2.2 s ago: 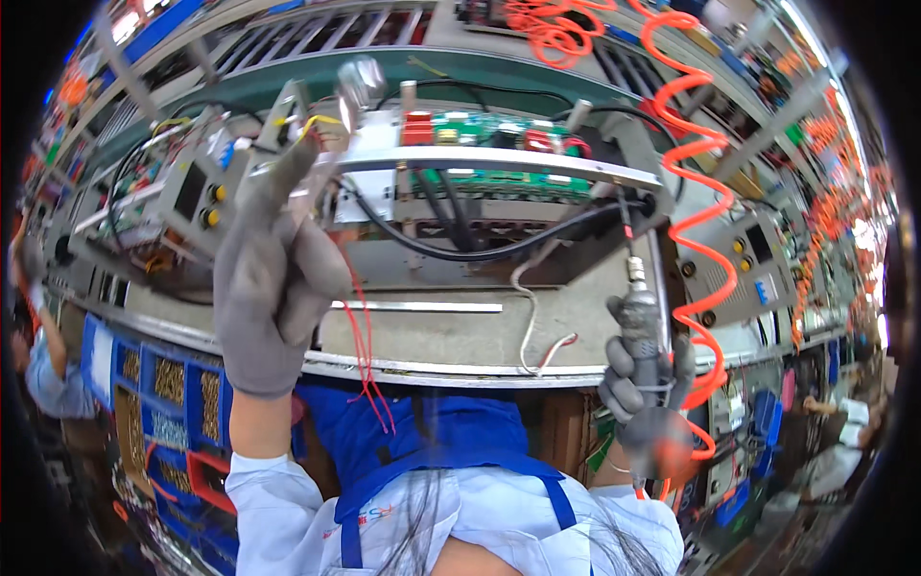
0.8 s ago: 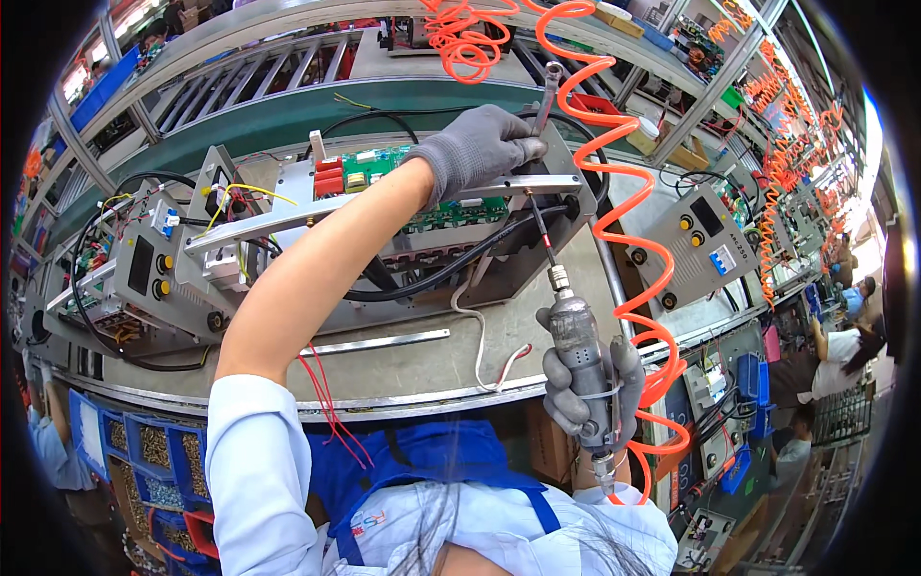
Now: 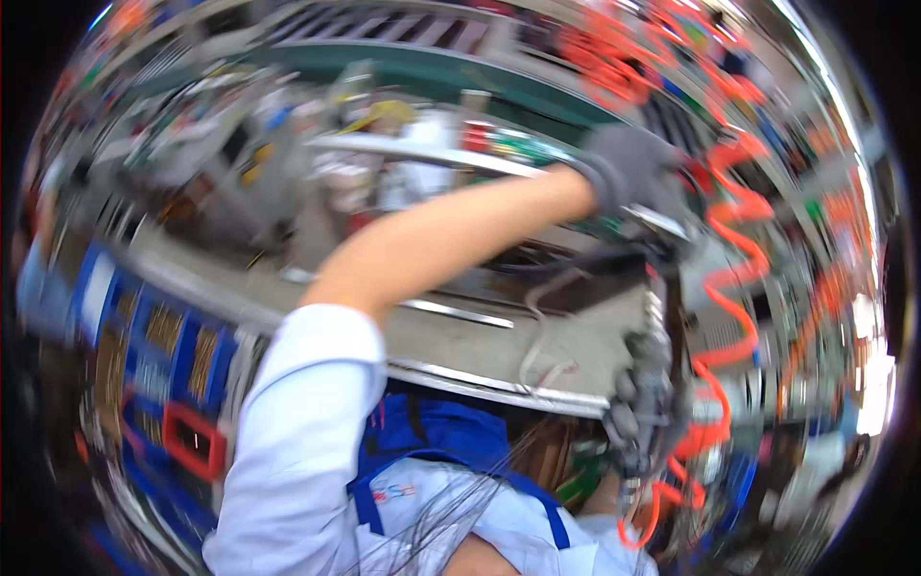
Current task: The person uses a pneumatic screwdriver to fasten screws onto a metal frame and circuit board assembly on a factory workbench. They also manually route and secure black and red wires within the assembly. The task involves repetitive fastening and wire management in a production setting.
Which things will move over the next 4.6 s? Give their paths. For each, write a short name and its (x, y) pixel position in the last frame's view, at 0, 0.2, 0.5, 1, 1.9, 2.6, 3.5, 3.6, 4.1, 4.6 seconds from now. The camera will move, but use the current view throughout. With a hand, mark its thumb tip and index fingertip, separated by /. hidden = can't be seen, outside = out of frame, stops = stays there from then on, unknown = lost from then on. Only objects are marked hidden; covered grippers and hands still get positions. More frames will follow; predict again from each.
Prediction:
pneumatic screwdriver: (651, 382) (631, 415) (552, 393) (506, 367) (480, 365) (446, 369) (631, 465) (636, 448) (639, 436) (641, 438)
pair of thin red wires: (376, 318) (376, 318) (376, 318) (376, 318) (376, 318) (376, 318) (376, 318) (376, 318) (452, 262) (459, 265)
orange coiled air hose: (734, 259) (714, 182) (704, 216) (681, 235) (632, 234) (613, 240) (730, 361) (711, 337) (719, 292) (724, 271)
left hand: (664, 186)/(665, 166) (502, 203)/(499, 159) (169, 317)/(180, 325) (191, 288)/(198, 262) (470, 157)/(493, 155) (466, 156)/(492, 159) (325, 258)/(298, 224) (370, 291)/(355, 275) (469, 275)/(476, 267) (382, 306)/(380, 294)
right hand: (695, 382)/(631, 351) (666, 388)/(594, 359) (592, 400)/(524, 347) (542, 378)/(501, 331) (541, 360)/(467, 332) (516, 349)/(428, 346) (648, 450)/(640, 451) (643, 437)/(638, 438) (652, 432)/(644, 429) (618, 363)/(626, 328)

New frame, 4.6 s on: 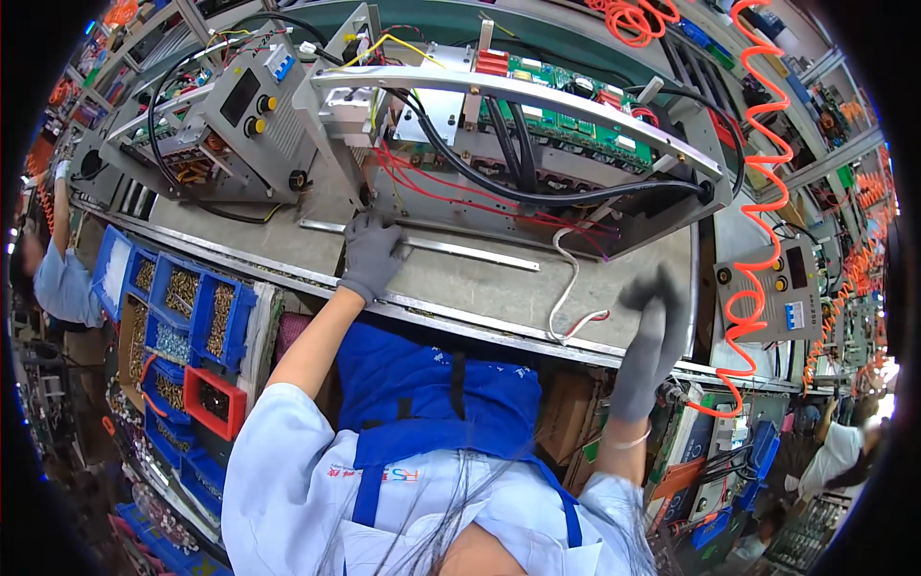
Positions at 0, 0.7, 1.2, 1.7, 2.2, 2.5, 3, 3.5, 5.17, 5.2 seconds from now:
open metal chassis with green circuit board: (511, 158) (520, 146) (515, 143) (545, 142) (628, 168) (646, 190) (631, 175) (541, 118) (500, 158) (500, 158)
long aluminium bar: (420, 243) (396, 219) (406, 86) (466, 94) (572, 94) (538, 110) (522, 148) (351, 83) (201, 245) (190, 251)
thick black power cable: (547, 199) (547, 199) (547, 199) (547, 199) (547, 199) (547, 199) (547, 199) (528, 140) (455, 255) (455, 255)
left hand: (404, 251)/(401, 238) (346, 282)/(335, 272) (465, 79)/(468, 92) (528, 83)/(521, 91) (613, 37)/(608, 49) (591, 52)/(573, 64) (570, 166)/(549, 159) (365, 46)/(369, 56) (234, 256)/(235, 231) (204, 267)/(204, 236)
right hand: (653, 304)/(661, 266) (704, 74)/(687, 65) (698, 88)/(680, 83) (724, 118)/(711, 112) (758, 229)/(747, 217) (729, 296)/(728, 266) (635, 276)/(642, 264) (474, 213)/(478, 183) (728, 270)/(776, 245) (737, 282)/(789, 263)

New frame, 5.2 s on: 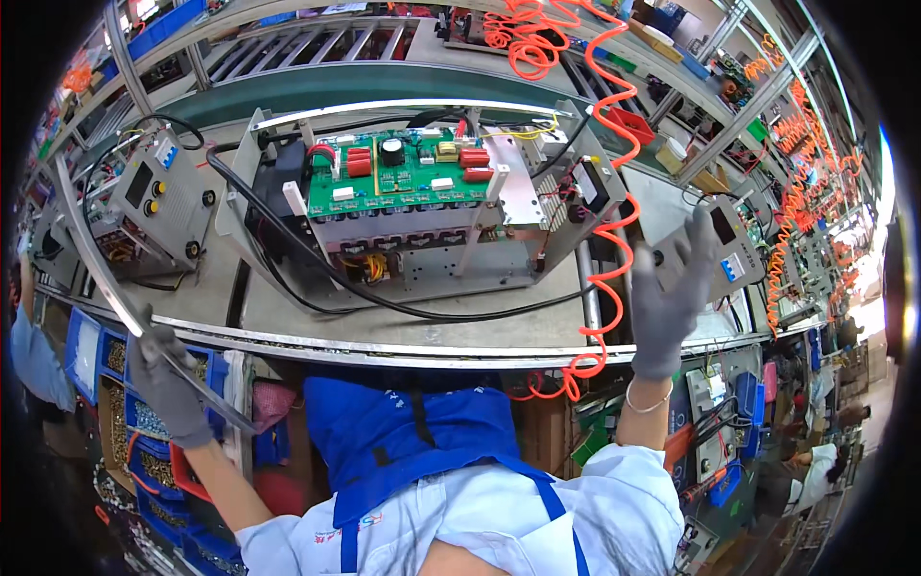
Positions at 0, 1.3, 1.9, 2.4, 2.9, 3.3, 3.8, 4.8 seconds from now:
long aluminium bar: (137, 324) (466, 169) (358, 180) (405, 169) (389, 168) (384, 165) (417, 158) (417, 158)
thick black power cable: (371, 298) (303, 322) (287, 326) stops
left hand: (148, 335)/(145, 307) (209, 208)/(226, 207) (481, 209)/(488, 158) (459, 178)/(479, 151) (452, 171)/(473, 138) (465, 178)/(471, 159) (315, 31)/(352, 21) (144, 359)/(143, 354)
right hand: (648, 249)/(697, 211) (452, 194)/(448, 151) (354, 265)/(395, 190) (404, 272)/(408, 233) (483, 336)/(483, 303) (481, 320)/(486, 276) (310, 156)/(337, 44) (250, 156)/(233, 93)

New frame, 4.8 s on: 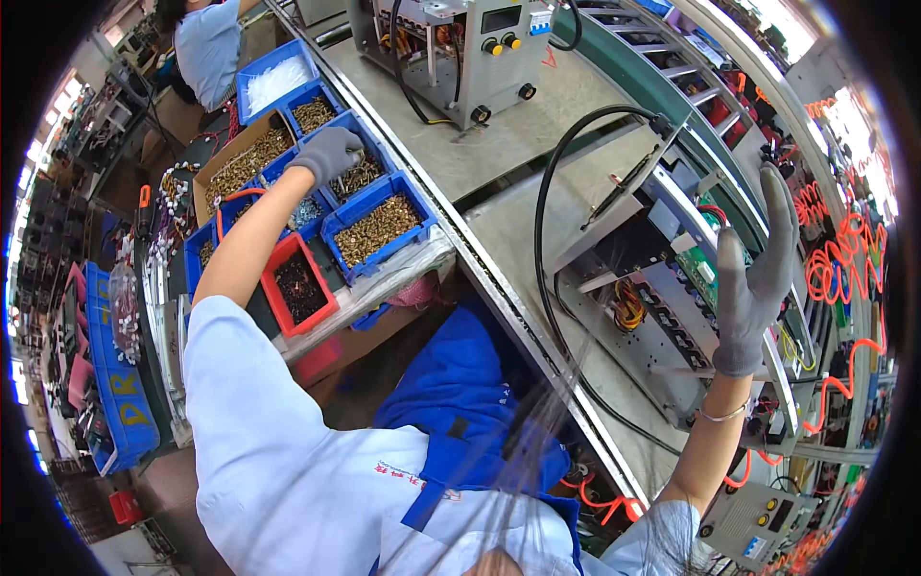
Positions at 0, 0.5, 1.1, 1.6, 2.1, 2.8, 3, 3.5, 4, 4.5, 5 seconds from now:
long aluminium bar: (727, 266) (727, 266) (727, 266) (727, 266) (727, 266) (727, 266) (727, 266) (741, 307) (733, 299) (745, 294) (742, 290)
small brass screw: hidden hidden (751, 212) (725, 229) (709, 223) hidden hidden hidden hidden hidden hidden
small brass screw: hidden hidden hidden hidden hidden hidden (784, 247) (766, 385) (768, 373) hidden hidden
left hand: (357, 158)/(358, 152) (350, 114)/(349, 122) (751, 227)/(711, 230) (730, 207)/(739, 204) (724, 213)/(731, 201) (793, 246)/(786, 231) (794, 220)/(786, 234) (737, 399)/(784, 337) (741, 376)/(782, 347) (736, 373)/(785, 338) (707, 469)/(756, 433)
right hand: (735, 231)/(767, 174) (737, 228)/(758, 177) (749, 226)/(750, 186) (713, 264)/(721, 253) (692, 254)/(703, 246) (761, 260)/(767, 235) (781, 263)/(789, 242) (752, 397)/(765, 392) (758, 382)/(768, 383) (758, 449)/(793, 444) (555, 475)/(565, 474)

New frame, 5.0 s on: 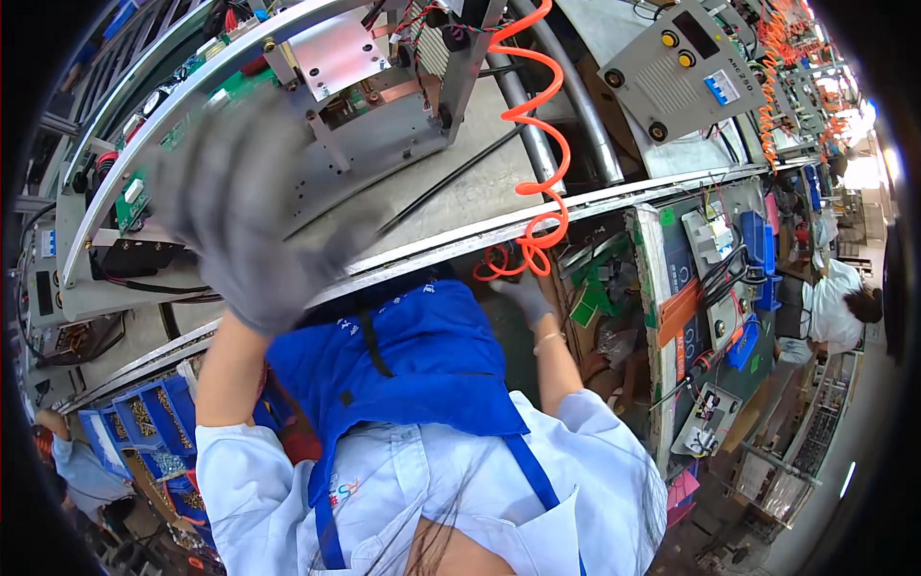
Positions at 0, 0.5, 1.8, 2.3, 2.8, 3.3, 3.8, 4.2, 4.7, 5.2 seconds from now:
pneumatic screwdriver: hidden hidden (461, 191) (475, 195) (437, 382) (132, 485) (79, 476) (88, 443) (130, 379) (249, 338)
orange coiled air hose: (540, 144) (665, 177) outside outside hidden hidden hidden hidden hidden (45, 187)
small black screw: hidden hidden hidden hidden hidden (194, 322) (153, 338) hidden hidden hidden
left hand: (387, 203)/(296, 113) (557, 320)/(565, 261) (213, 469)/(209, 466) (226, 474)/(222, 468) (171, 493)/(167, 475) (168, 337)/(204, 312) (127, 344)/(162, 322) (126, 351)/(150, 305) (167, 334)/(186, 306) (269, 327)/(287, 320)
right hand: (497, 276)/(506, 260) (670, 271)/(649, 266) (380, 204)/(380, 185) (387, 198)/(397, 166) (378, 387)/(346, 271) (166, 485)/(67, 415) unknown

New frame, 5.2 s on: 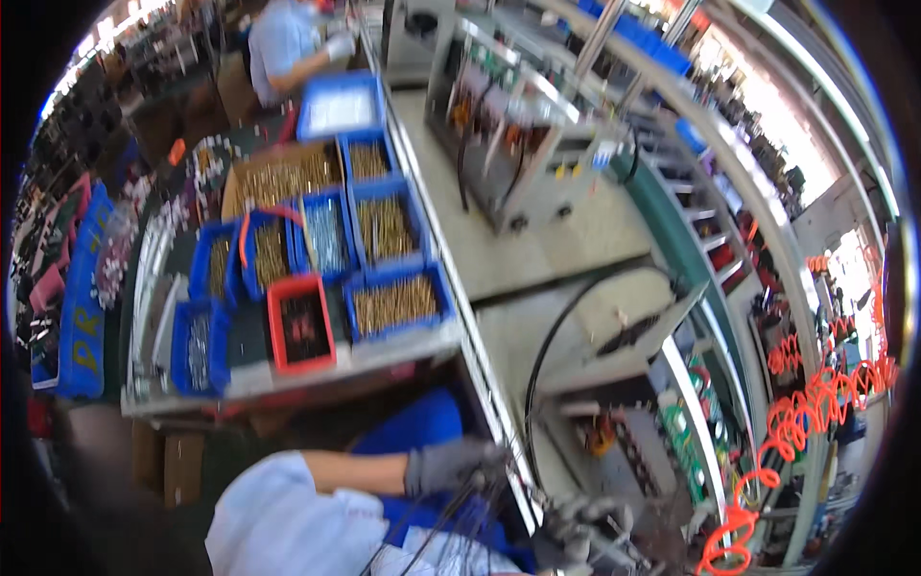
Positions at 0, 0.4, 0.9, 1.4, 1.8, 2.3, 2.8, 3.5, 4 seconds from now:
pneumatic screwdriver: (604, 544) (652, 560) (850, 432) (843, 358) (823, 352) (822, 304) (799, 258) (746, 533) outside
long aluminium bar: (702, 432) (702, 432) (708, 448) (711, 440) (713, 432) (717, 442) (720, 439) (697, 430) (697, 430)
orange coiled air hose: (755, 482) (776, 509) hidden (859, 428) (834, 430) (860, 389) (856, 367) (844, 474) (795, 520)
small black screw: hidden hidden (724, 363) (708, 356) (683, 343) (684, 346) hidden hidden hidden
left hand: (501, 448)/(507, 465) (544, 431)/(543, 452) (656, 384)/(682, 309) (659, 362)/(680, 322) (667, 364)/(688, 318) (667, 399)/(683, 302) (675, 391)/(681, 309) (491, 417)/(500, 412) (542, 481)/(546, 484)
right hand: (607, 520)/(647, 495) (648, 549)/(692, 523) (858, 418)/(881, 339) (841, 328)/(842, 300) (836, 334)/(828, 285) (829, 271)/(815, 247) (813, 236)/(791, 219) (731, 557)/(736, 513) outside

